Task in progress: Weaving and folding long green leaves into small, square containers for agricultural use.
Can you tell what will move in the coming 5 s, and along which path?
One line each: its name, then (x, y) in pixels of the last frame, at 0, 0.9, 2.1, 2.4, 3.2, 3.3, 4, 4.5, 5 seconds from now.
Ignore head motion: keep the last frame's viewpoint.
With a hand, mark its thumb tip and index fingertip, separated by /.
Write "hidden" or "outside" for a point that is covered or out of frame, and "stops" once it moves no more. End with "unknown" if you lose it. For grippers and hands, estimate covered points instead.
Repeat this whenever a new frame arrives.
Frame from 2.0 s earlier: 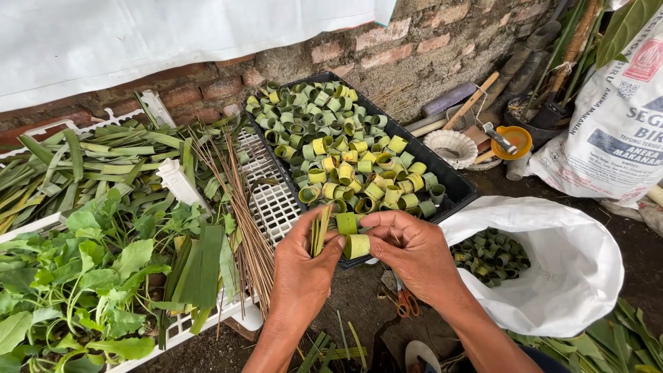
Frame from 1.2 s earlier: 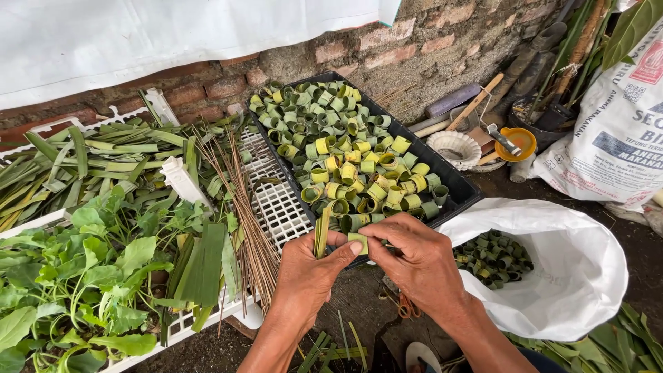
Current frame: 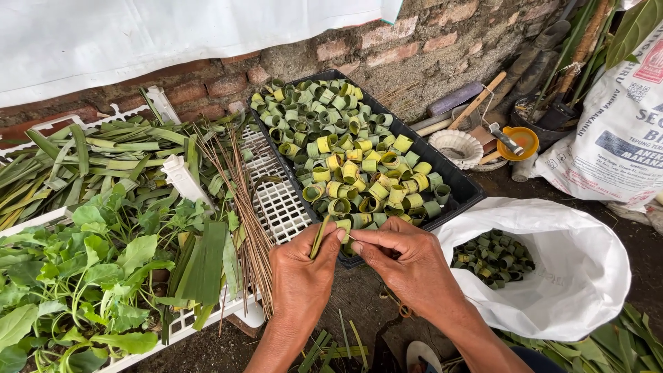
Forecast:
bunch of yellow-green leaf strips: (319, 238) (307, 252) (314, 259) (357, 252) (316, 245) (310, 249) (321, 257) (331, 257) (317, 236)
green leaf strip: (343, 230) (346, 234) (361, 241) (361, 229) (372, 212) hidden hidden hidden hidden
yellow-green leaf strip: hidden hidden hidden hidden hidden hidden (354, 231) (371, 246) (354, 240)
left hand: (341, 233)/(341, 221) (345, 242)/(342, 232) (355, 255)/(356, 242) (359, 242)/(363, 242) (351, 226)/(355, 217) (333, 220)/(333, 210) (358, 241)/(364, 242) (370, 256)/(370, 263) (343, 236)/(338, 209)
right hand: (362, 253)/(351, 227) (368, 252)/(356, 238) (376, 246)/(366, 243) (371, 241)/(367, 235) (381, 219)/(381, 224) (396, 201)/(406, 173) (373, 223)/(369, 194) (388, 217)/(377, 197) (361, 236)/(351, 231)

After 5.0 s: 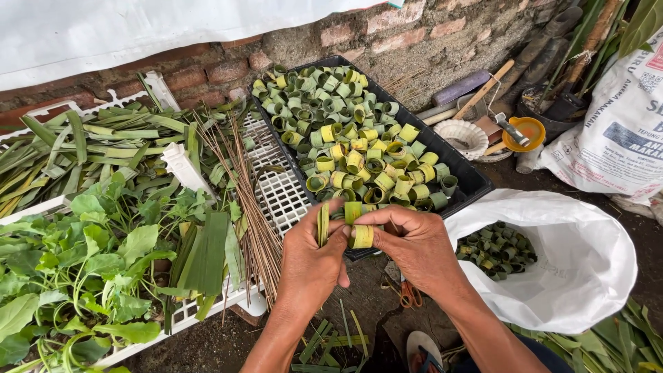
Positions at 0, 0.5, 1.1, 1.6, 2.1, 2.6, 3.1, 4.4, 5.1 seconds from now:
bunch of yellow-green leaf strips: (322, 228) (324, 232) (334, 234) (317, 238) (316, 240) stops
left hand: (349, 229)/(344, 201) (349, 228)/(365, 224) (369, 239)/(363, 241) (356, 233)/(345, 231) (359, 238)/(355, 235) (355, 236)/(353, 234) stops
right hand: (367, 230)/(357, 223) (373, 229)/(368, 202) (381, 231)/(373, 217) (380, 217)/(361, 211) (375, 225)/(362, 212) (373, 232)/(360, 211) (370, 236)/(357, 214) (368, 226)/(364, 230) (374, 219)/(348, 223)

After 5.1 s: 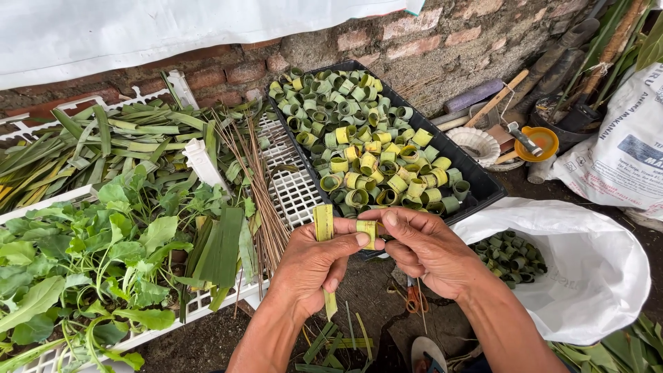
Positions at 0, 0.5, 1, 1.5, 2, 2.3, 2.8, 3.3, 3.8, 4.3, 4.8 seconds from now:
bunch of yellow-green leaf strips: (325, 238) (322, 237) (321, 236) (323, 238) (326, 231) (320, 234) (323, 237) (325, 237) (328, 240) (327, 240) (318, 227)
yellow-green leaf strip: (366, 233) (363, 231) (362, 229) (362, 233) (362, 227) (358, 229) (361, 231) (362, 229) (367, 235) (367, 235) (354, 221)
thin brown stick: (422, 298) (419, 279) hidden hidden hidden hidden (430, 289) (431, 289) (423, 292) (424, 287) hidden
left hand: (366, 238)/(367, 230) (364, 235)/(366, 227) (362, 232)/(362, 227) (365, 237)/(367, 233) (364, 230)/(368, 233) (362, 228)/(360, 227) (361, 231)/(356, 227) (362, 229)/(361, 229) (370, 236)/(368, 235) (370, 235)/(366, 232) (353, 220)/(358, 220)
right hand: (386, 218)/(359, 222) (379, 223)/(373, 217) (383, 230)/(374, 221) (377, 229)/(373, 225) (372, 231)/(368, 217) (376, 225)/(369, 216) (380, 224)/(370, 217) (385, 226)/(377, 229) (382, 229)/(368, 222) (384, 228)/(368, 220) (375, 235)/(367, 220)

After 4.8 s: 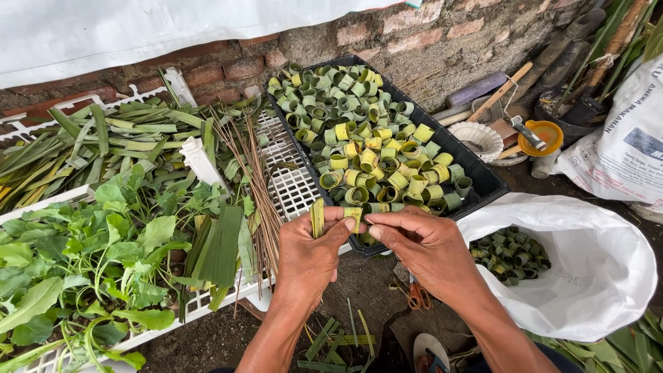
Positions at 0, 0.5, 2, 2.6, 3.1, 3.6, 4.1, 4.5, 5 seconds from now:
bunch of yellow-green leaf strips: (317, 225) (320, 225) (338, 254) (370, 226) (359, 212) (297, 199) (292, 198) (289, 198) (269, 178)
yellow-green leaf strip: (353, 219) (353, 218) (377, 234) (381, 210) hidden hidden hidden hidden hidden
left hand: (352, 218)/(357, 218) (353, 223)/(355, 215) (379, 239)/(376, 236) (367, 221)/(380, 232) (388, 181)/(376, 159) (300, 176)/(289, 159) (289, 174)/(295, 157) (291, 190)/(295, 176) (282, 182)/(289, 174)
right hand: (375, 233)/(366, 217) (373, 241)/(362, 218) (399, 237)/(382, 231) (393, 226)/(388, 221) (441, 160)/(435, 151) (371, 207)/(362, 193) (326, 155)/(326, 155) (358, 175)/(355, 158) (325, 153)/(313, 159)

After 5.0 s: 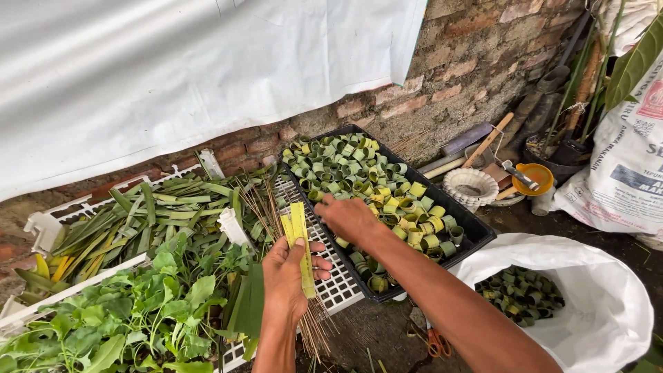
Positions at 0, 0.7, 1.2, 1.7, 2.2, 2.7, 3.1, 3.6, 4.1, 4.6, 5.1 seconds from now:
bunch of yellow-green leaf strips: (291, 238) (330, 267) (344, 292) (346, 286) (344, 283) (351, 290) (357, 286) (339, 280) (337, 281) (341, 292) (330, 279)
yellow-green leaf strip: (304, 250) (347, 276) (371, 287) (379, 281) (380, 269) (385, 285) (393, 271) (373, 280) (377, 280) (375, 285) (367, 277)
left hand: (302, 241)/(307, 234) (353, 264)/(354, 259) (377, 285)/(361, 307) (383, 280)/(378, 288) (376, 281)/(377, 285) (390, 287)/(386, 289) (386, 287)/(391, 294) (367, 280)/(361, 251) (360, 272)/(371, 268) (378, 292)/(364, 286) (369, 279)/(365, 280)
right hand: (335, 212)/(325, 217) (363, 250)/(361, 232) (384, 263)/(372, 232) (402, 255)/(393, 234) (404, 258)/(394, 239) (406, 261)/(396, 243) (404, 261)/(394, 245) (380, 280)/(374, 259) (387, 279)/(380, 271) (386, 283)/(379, 275) (383, 277)/(370, 256)

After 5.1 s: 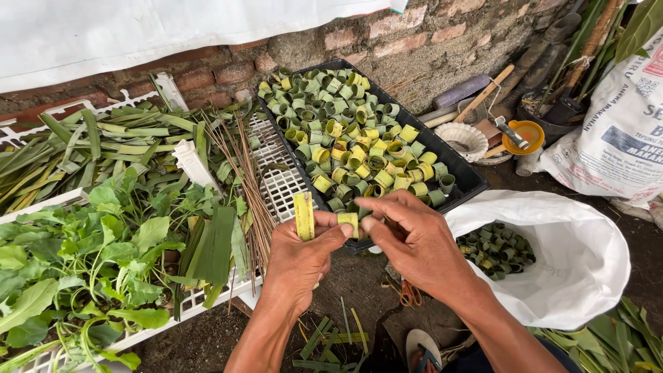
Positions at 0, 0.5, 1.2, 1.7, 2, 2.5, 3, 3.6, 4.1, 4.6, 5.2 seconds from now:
bunch of yellow-green leaf strips: (305, 226) (299, 221) (320, 230) (326, 235) (325, 237) (315, 237) (317, 235) (308, 209) (317, 199) (350, 242) (360, 231)
yellow-green leaf strip: (348, 225) (341, 212) (344, 208) (351, 217) (352, 218) (358, 225) (356, 227) (348, 198) (358, 190) hidden hidden
left hand: (351, 227)/(346, 228) (343, 220)/(339, 202) (345, 225)/(339, 206) (351, 229)/(351, 213) (356, 232)/(357, 220) (355, 238)/(363, 224) (350, 239)/(355, 224) (343, 207)/(347, 199) (345, 190)/(335, 187) (367, 221)/(364, 192) (363, 240)/(361, 242)
right hand: (367, 225)/(353, 201) (364, 236)/(351, 208) (359, 231)/(351, 205) (362, 242)/(356, 215) (363, 236)/(359, 220) (388, 229)/(366, 221) (375, 231)/(362, 224) (371, 204)/(359, 200) (397, 175)/(386, 176) (366, 211)/(358, 190) (380, 194)/(370, 180)

